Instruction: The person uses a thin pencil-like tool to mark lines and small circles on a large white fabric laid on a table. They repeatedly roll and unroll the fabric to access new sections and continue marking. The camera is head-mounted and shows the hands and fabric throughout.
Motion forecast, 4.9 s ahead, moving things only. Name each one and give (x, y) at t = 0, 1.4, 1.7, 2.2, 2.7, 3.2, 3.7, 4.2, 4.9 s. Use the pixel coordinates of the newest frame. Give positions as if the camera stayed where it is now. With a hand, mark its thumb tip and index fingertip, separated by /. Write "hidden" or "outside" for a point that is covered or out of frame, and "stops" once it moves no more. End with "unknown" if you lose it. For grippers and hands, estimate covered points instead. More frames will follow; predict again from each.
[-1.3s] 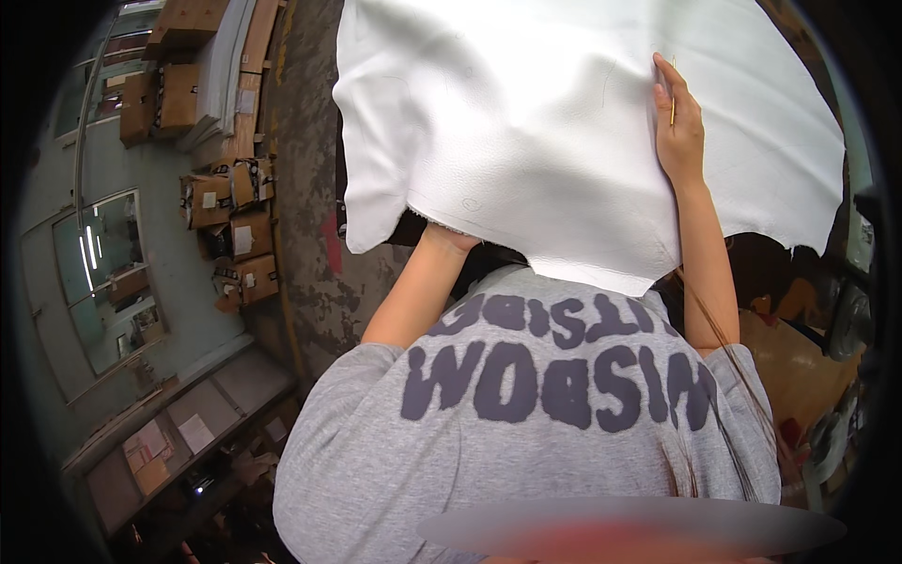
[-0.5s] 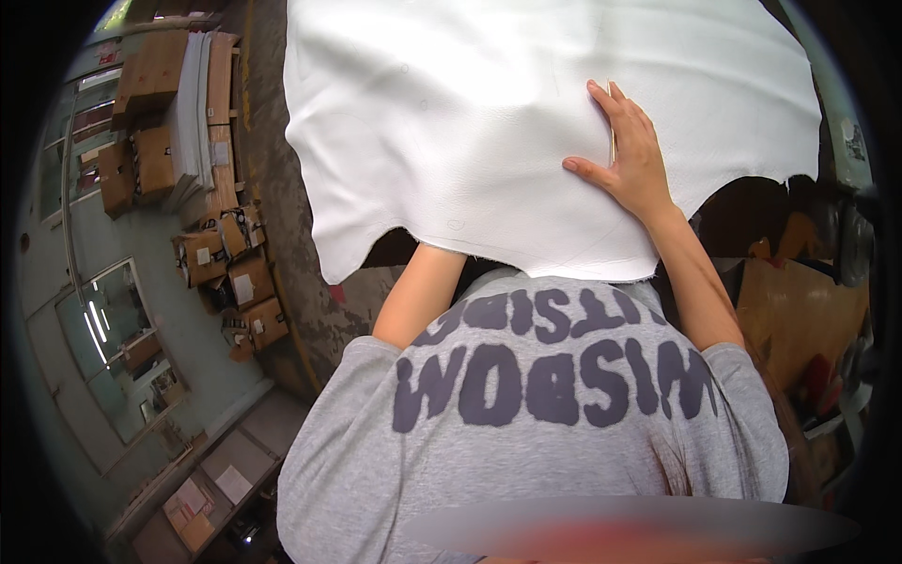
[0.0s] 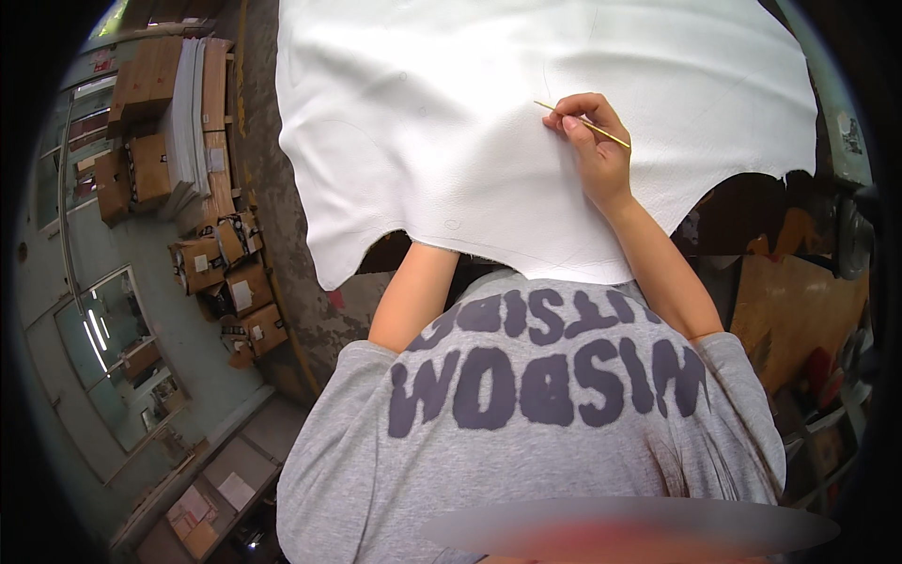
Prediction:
large white leather sheet: hidden hidden hidden hidden (514, 115) (537, 47) (510, 19) (531, 60) outside
thin gold marking pen: (582, 124) (674, 137) (676, 137) (675, 132) (672, 131) (733, 162) (747, 139) (806, 296) (743, 113)
right hand: (569, 113)/(553, 108) (668, 127)/(657, 112) (672, 125)/(659, 108) (672, 121)/(658, 105) (665, 118)/(649, 103) (714, 185)/(712, 136) (730, 130)/(728, 112) (783, 295)/(786, 295) (707, 144)/(725, 93)

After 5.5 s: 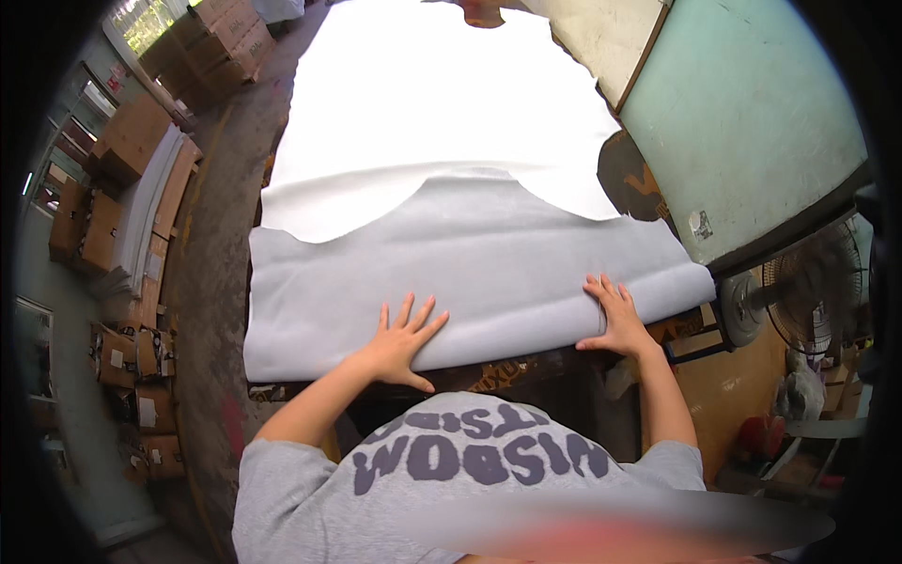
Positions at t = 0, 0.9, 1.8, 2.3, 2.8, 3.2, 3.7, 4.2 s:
large white leather sheet: (451, 169) (434, 214) stops
thin gold marking pen: (603, 307) (634, 309) (553, 241) (579, 193) (643, 153) (554, 88) (525, 97) (568, 157)
left hand: (430, 381)/(441, 310) (417, 327)/(416, 325) (471, 149)/(476, 138) (486, 156)/(491, 147) (568, 221)/(566, 202) (570, 245)/(569, 215) (570, 234)/(571, 217) (550, 227)/(563, 218)
right hand: (581, 345)/(589, 289) (611, 305)/(598, 291) (538, 232)/(534, 246) (567, 184)/(563, 196) (636, 141)/(633, 150) (552, 82)/(541, 84) (520, 90)/(512, 95) (563, 154)/(558, 148)

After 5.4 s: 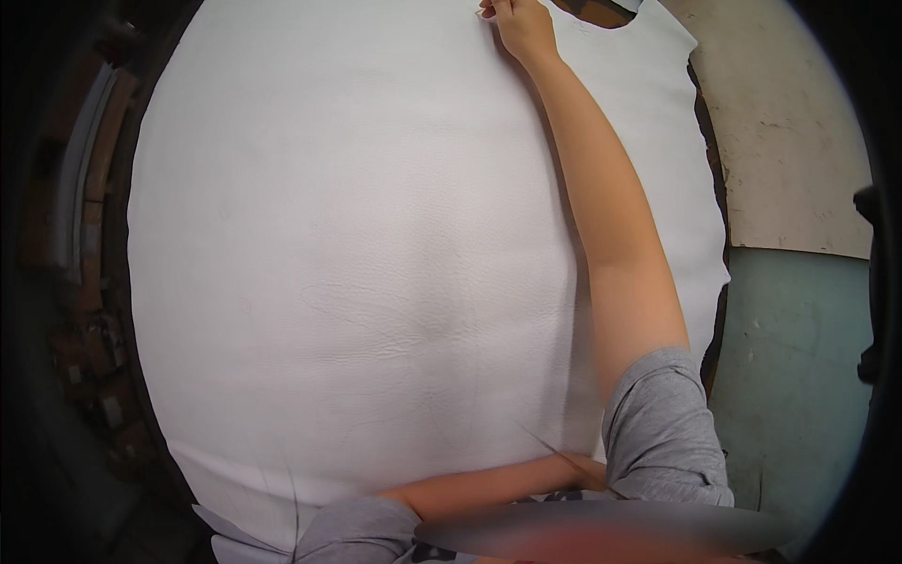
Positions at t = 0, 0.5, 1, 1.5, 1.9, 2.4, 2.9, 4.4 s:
thin gold marking pen: (498, 4) (637, 91) (589, 39) (589, 40) (595, 41) (550, 12) (691, 124) (702, 367)
left hand: (613, 504)/(629, 489) (602, 504)/(619, 491) (591, 505)/(608, 496) (591, 508)/(608, 500) (590, 507)/(609, 500) (590, 505)/(611, 500) (594, 506)/(619, 497) (604, 503)/(608, 479)
right hand: outside/(486, 7) (635, 78)/(618, 88) (581, 27)/(564, 38) (577, 25)/(566, 42) (586, 24)/(574, 41) (539, 1)/(526, 10) (695, 109)/(673, 114) (709, 356)/(687, 359)

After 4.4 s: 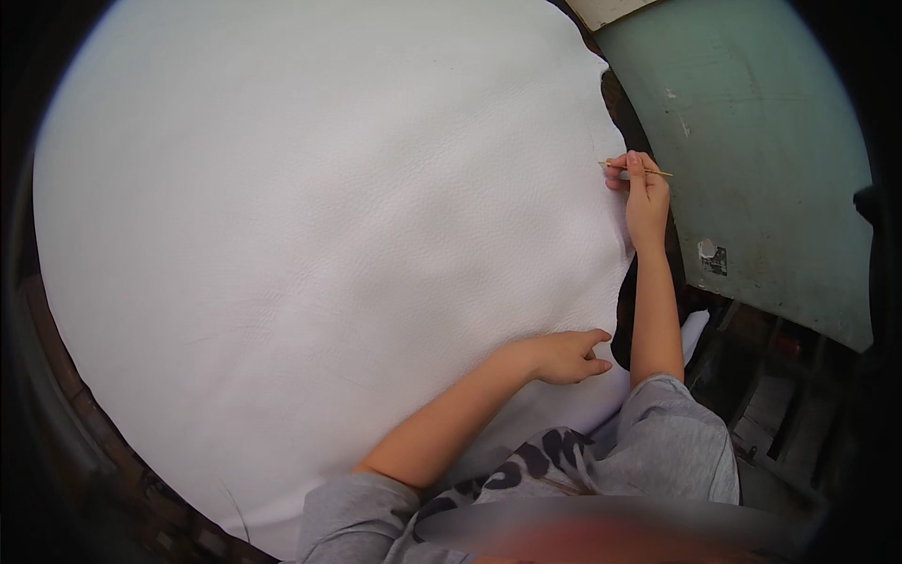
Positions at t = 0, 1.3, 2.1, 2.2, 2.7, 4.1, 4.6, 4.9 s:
thin gold marking pen: (634, 169) hidden (514, 137) (508, 110) (529, 120) (559, 105) (561, 101) (572, 103)
left hand: (609, 368)/(605, 336) (623, 437)/(622, 415) (605, 442)/(605, 439) (602, 434)/(601, 432) (609, 431)/(615, 421) (601, 434)/(615, 415) (598, 430)/(613, 412) (604, 424)/(620, 407)
right hand: (635, 154)/(614, 170) (435, 93)/(420, 100) (504, 141)/(491, 148) (476, 122)/(471, 121) (503, 123)/(497, 123) (528, 102)/(521, 108) (537, 97)/(530, 105) (546, 96)/(539, 104)

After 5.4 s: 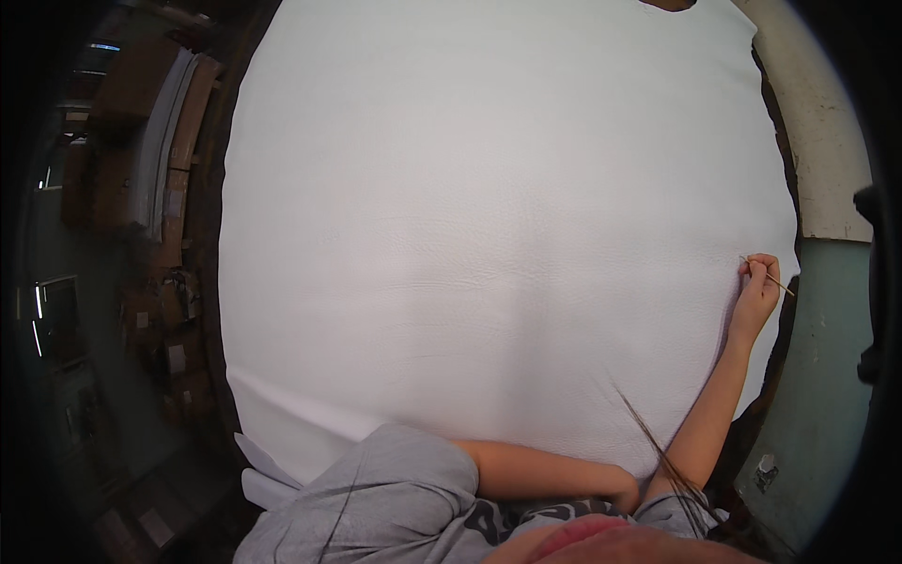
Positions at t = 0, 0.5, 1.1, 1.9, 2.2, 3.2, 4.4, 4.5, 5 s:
thin gold marking pen: (767, 275) (716, 402) (721, 385) (630, 276) (646, 292) (658, 325) (613, 272) (601, 322) outside
left hand: (611, 537)/(622, 534) (597, 548)/(588, 541) (618, 520)/(601, 525) (591, 541)/(584, 541) (591, 548)/(579, 547) (590, 549)/(580, 548) (590, 542)/(580, 542) (589, 544)/(578, 543) (588, 547)/(575, 548)
right hand: (758, 261)/(751, 260) (722, 388)/(721, 367) (727, 379)/(721, 361) (616, 281)/(608, 272) (637, 296)/(627, 287) (636, 325)/(630, 320) (603, 270)/(599, 275) (581, 325)/(574, 318) outside

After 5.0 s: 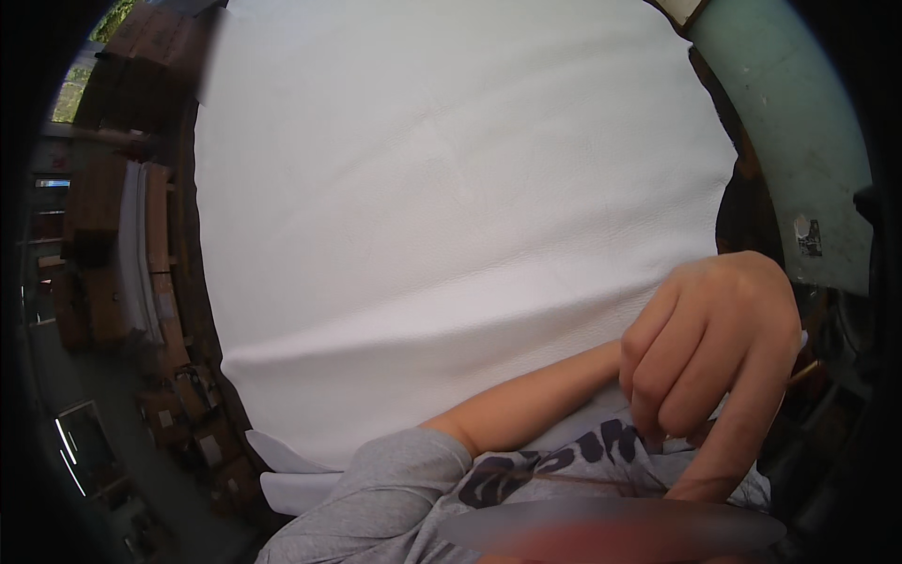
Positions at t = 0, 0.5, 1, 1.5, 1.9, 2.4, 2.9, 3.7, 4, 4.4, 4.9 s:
large white leather sheet: (451, 190) (451, 190) (451, 190) (451, 190) (451, 190) (451, 190) (464, 225) (454, 224) (454, 225) (454, 201) (491, 252)
thin gold marking pen: (801, 375) (576, 74) (634, 76) (619, 156) (622, 174) (628, 137) (631, 446) (617, 419) (647, 391) (589, 364) (651, 424)
left hand: (674, 422)/(661, 435) (671, 423)/(663, 433) (668, 426)/(660, 435) (672, 428)/(659, 438) (674, 424)/(662, 436) (680, 404)/(678, 407) (674, 310)/(681, 303) (411, 485)/(393, 461) (366, 467)/(344, 444) (403, 424)/(375, 383) (446, 493)/(439, 471)
right hand: (696, 454)/(678, 484) (567, 73)/(564, 78) (622, 75)/(605, 75) (608, 154)/(601, 163) (609, 161)/(601, 175) (612, 133)/(582, 117) (573, 495)/(603, 452) (612, 444)/(603, 422) (620, 414)/(623, 391) (579, 389)/(566, 357) (644, 441)/(634, 418)

